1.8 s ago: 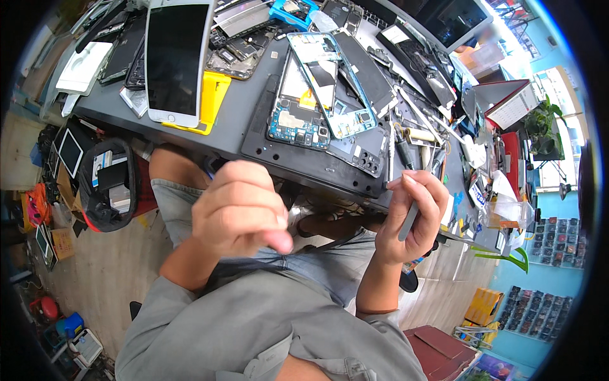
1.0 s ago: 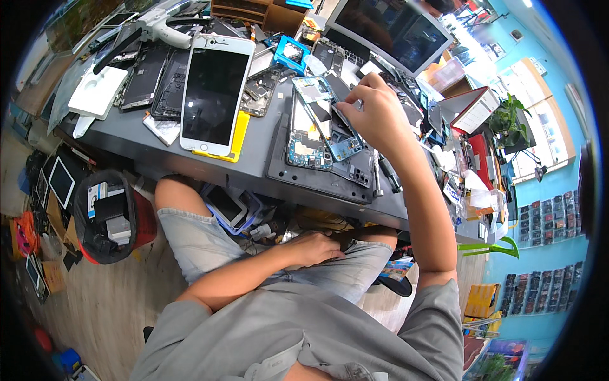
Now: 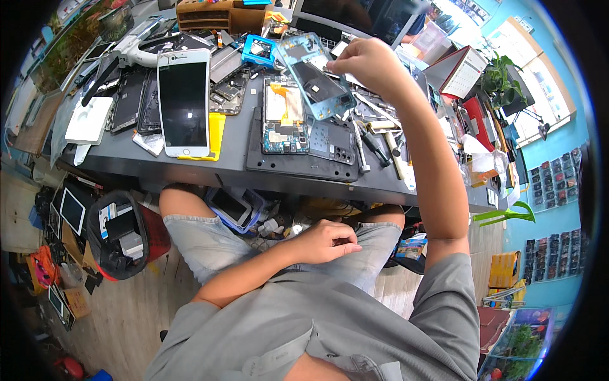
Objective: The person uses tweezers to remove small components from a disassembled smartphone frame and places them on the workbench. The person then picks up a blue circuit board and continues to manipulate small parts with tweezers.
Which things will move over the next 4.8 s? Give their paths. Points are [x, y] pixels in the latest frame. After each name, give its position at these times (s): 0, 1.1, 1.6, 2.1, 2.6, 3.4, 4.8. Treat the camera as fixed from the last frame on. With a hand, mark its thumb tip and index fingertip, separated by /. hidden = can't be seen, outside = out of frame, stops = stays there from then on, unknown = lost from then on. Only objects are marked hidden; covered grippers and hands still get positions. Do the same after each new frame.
light blue phone frame: [316, 76] [320, 254] [317, 250] [321, 251] [324, 252] [323, 252] [330, 253]
metal tweezers: hidden [377, 230] [378, 232] [387, 227] [380, 224] [375, 220] [414, 242]
left hand: [357, 249]/[352, 246] [325, 241]/[329, 219] [322, 231]/[325, 214] [324, 233]/[329, 217] [331, 239]/[332, 223] [339, 241]/[331, 214] [341, 235]/[340, 211]
right hand: [329, 67]/[343, 68] [352, 258]/[361, 250] [347, 255]/[358, 240] [354, 255]/[362, 234] [353, 251]/[358, 235] [352, 249]/[358, 235] [443, 272]/[421, 231]

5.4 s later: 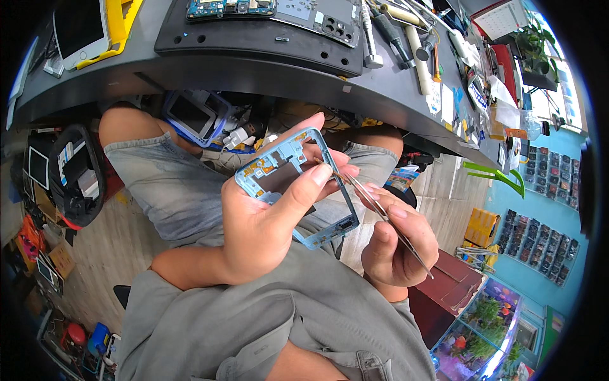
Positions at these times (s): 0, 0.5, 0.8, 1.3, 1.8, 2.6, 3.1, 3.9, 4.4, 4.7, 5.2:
light blue phone frame: [298, 188] [297, 188] [297, 187] [298, 189] [301, 191] outside outside outside stops
metal tweezers: [390, 224] [382, 223] [378, 223] [382, 220] [401, 203] [435, 130] [411, 130] [356, 148] [408, 147] [382, 153] [382, 154]
small blue side button strip: hidden hidden hidden hidden hidden [411, 116] [394, 125] [344, 161] [332, 145] [332, 150] [330, 145]
right hand: [364, 229]/[389, 206] [346, 223]/[375, 202] [343, 220]/[372, 199] [348, 215]/[374, 197] [398, 208]/[405, 188] [462, 138]/[444, 127] [437, 126]/[422, 125] [390, 124]/[366, 124] [401, 177]/[414, 128] [372, 196]/[388, 132] [384, 191]/[385, 135]

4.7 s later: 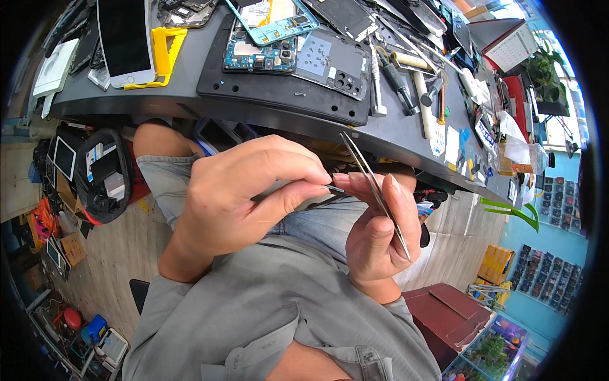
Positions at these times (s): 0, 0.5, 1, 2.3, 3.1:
metal tweezers: [376, 193] [377, 194] [380, 194] [377, 194] [378, 158]
small blue side button strip: [335, 189] [334, 185] [332, 178] [343, 199] [342, 147]
left hand: [320, 187]/[319, 170] [317, 184]/[318, 168] [314, 178]/[314, 159] [321, 202]/[322, 186] [293, 167]/[300, 156]
right hand: [365, 229]/[382, 175] [377, 225]/[380, 178] [398, 226]/[389, 178] [338, 207]/[376, 194] [343, 161]/[367, 145]

